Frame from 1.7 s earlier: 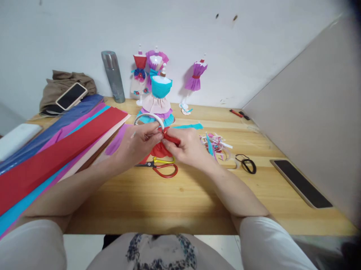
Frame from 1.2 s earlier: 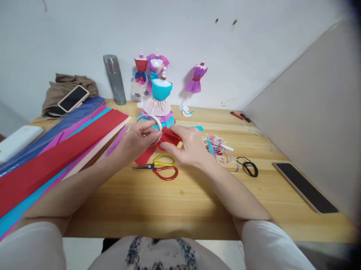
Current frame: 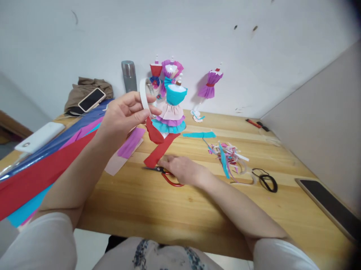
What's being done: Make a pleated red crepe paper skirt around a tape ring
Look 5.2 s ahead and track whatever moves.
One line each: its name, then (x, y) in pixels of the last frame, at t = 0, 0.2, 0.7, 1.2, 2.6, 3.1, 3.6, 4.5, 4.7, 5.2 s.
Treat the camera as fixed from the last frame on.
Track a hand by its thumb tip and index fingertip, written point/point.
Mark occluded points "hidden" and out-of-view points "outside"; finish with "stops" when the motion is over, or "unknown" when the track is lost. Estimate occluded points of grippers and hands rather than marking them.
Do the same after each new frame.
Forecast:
white tape ring: (147, 96) (152, 98) (161, 110) (171, 116) (173, 121) (173, 121) (177, 126) (150, 109) (153, 112) (163, 125)
scissors with red and yellow handles: (164, 172) (163, 179) (195, 160) hidden hidden (168, 158) (170, 167) (175, 148) (176, 144) (208, 125)
small gathered red crepe paper piece: (153, 130) (144, 130) (141, 135) (149, 144) (137, 146) (139, 149) (137, 158) (152, 138) (152, 133) (202, 96)
left hand: (153, 112)/(153, 103) (148, 107)/(149, 102) (148, 115)/(148, 109) (157, 121)/(160, 116) (148, 132)/(154, 126) (151, 130)/(154, 132) (152, 133)/(154, 135) (149, 114)/(149, 114) (145, 104)/(154, 113) (155, 127)/(164, 130)
right hand: (175, 171)/(160, 165) (174, 180)/(161, 177) (221, 186)/(175, 155) unknown

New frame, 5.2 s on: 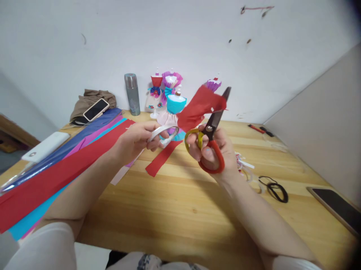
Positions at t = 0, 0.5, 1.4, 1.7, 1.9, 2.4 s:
white tape ring: (164, 135) (174, 156) (171, 169) (170, 167) (170, 166) (175, 157)
scissors with red and yellow handles: (208, 136) (192, 152) (195, 148) (182, 156) (179, 155) (183, 144)
small gathered red crepe paper piece: (200, 107) (173, 134) (177, 135) (156, 142) (165, 144) (145, 142)
left hand: (156, 137)/(165, 139) (166, 155)/(174, 163) (159, 155)/(160, 162) (150, 118)/(167, 126) (166, 143)/(176, 136) (153, 141)/(146, 149)
right hand: (198, 152)/(199, 132) (181, 157)/(181, 141) (179, 171)/(188, 146) (171, 165)/(175, 148) (170, 163)/(172, 148) (171, 152)/(176, 138)

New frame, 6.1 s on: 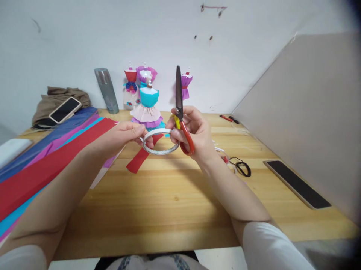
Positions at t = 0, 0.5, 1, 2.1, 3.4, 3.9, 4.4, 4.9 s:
white tape ring: (161, 142) (154, 141) (114, 110) (133, 125) (144, 130) (144, 133) (148, 132) (134, 121)
scissors with red and yellow handles: (179, 119) (176, 121) (165, 165) (153, 181) stops
narrow red crepe paper strip: (143, 154) (143, 154) (143, 154) (155, 152) (175, 147) (166, 153) (163, 157) (170, 143)
left hand: (149, 126)/(151, 143) (147, 143)/(144, 151) (104, 118)/(102, 121) (124, 125)/(123, 129) (145, 136)/(138, 138) (139, 138)/(145, 137) (152, 144)/(152, 140) (134, 130)/(134, 126)
right hand: (170, 132)/(174, 113) (165, 139)/(169, 116) (168, 168)/(159, 164) (151, 155)/(147, 156) (165, 137)/(169, 137) (161, 144)/(168, 147) (156, 149)/(166, 152) (175, 141)/(178, 140)

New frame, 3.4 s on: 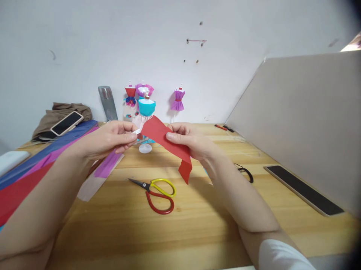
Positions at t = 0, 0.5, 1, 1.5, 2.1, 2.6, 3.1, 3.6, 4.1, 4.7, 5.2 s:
white tape ring: (142, 133) (142, 137) (147, 136) (133, 126) (144, 134) (134, 131) (131, 131) (129, 124) (126, 127) (121, 129) (135, 140)
narrow red crepe paper strip: (170, 142) (165, 151) (161, 156) (167, 144) (155, 152) (151, 145) (151, 146) (163, 164) (146, 162) (153, 165) (149, 178)
left hand: (144, 139)/(137, 142) (138, 141)/(144, 141) (150, 147)/(150, 144) (133, 134)/(133, 131) (145, 146)/(140, 140) (133, 140)/(131, 137) (130, 139)/(129, 134) (120, 116)/(120, 127) (123, 123)/(117, 131) (122, 127)/(115, 136) (133, 137)/(127, 147)
right hand: (162, 136)/(166, 139) (159, 147)/(166, 150) (155, 153)/(164, 156) (173, 144)/(175, 144) (167, 149)/(167, 148) (182, 137)/(175, 123) (182, 137)/(172, 122) (178, 157)/(174, 158) (153, 166)/(150, 166) (144, 160)/(147, 158) (143, 164)/(144, 163)

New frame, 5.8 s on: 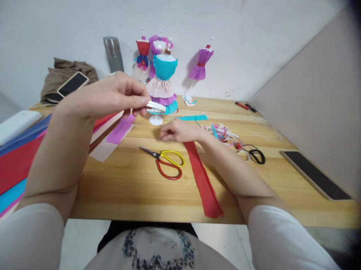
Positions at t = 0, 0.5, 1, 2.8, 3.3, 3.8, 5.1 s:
white tape ring: (154, 108) (157, 113) (156, 115) (93, 70) (100, 76) (106, 82) (169, 132)
narrow red crepe paper strip: (200, 176) (196, 171) (178, 153) (149, 146) (153, 148) (148, 151) (124, 134)
left hand: (148, 102)/(143, 114) (152, 112)/(147, 120) (159, 115)/(162, 114) (78, 57)/(89, 57) unknown
right hand: (165, 140)/(164, 142) (189, 140)/(188, 139) (168, 129)/(165, 118) (159, 125)/(159, 122) (165, 133)/(157, 131) (157, 145)/(157, 147) (169, 137)/(169, 139)

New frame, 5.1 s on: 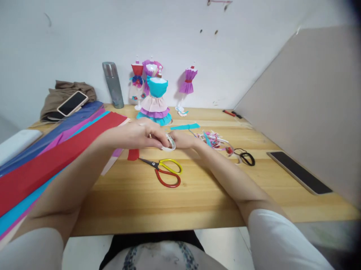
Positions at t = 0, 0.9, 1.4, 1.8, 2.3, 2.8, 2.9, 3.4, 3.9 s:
white tape ring: (166, 143) (167, 154) (165, 152) (165, 152) (165, 152) (165, 152) (165, 152) hidden hidden
large folded red crepe paper sheet: (55, 157) (55, 157) (55, 157) (53, 165) (46, 162) (62, 148) (85, 154) (108, 163) (112, 165)
left hand: (164, 146)/(170, 150) (163, 158)/(171, 161) (117, 129)/(116, 133) (105, 128)/(101, 125) (90, 121)/(89, 119) (92, 121)/(93, 123) (121, 135)/(123, 134) (147, 141)/(150, 140) (150, 144)/(148, 145)
right hand: (166, 147)/(166, 149) (168, 150)/(169, 147) (167, 140)/(169, 143) (164, 144)/(167, 146) (162, 143)/(164, 145) (164, 131)/(159, 133) (177, 122)/(165, 124) (179, 147)/(171, 141) (190, 142)/(175, 134)

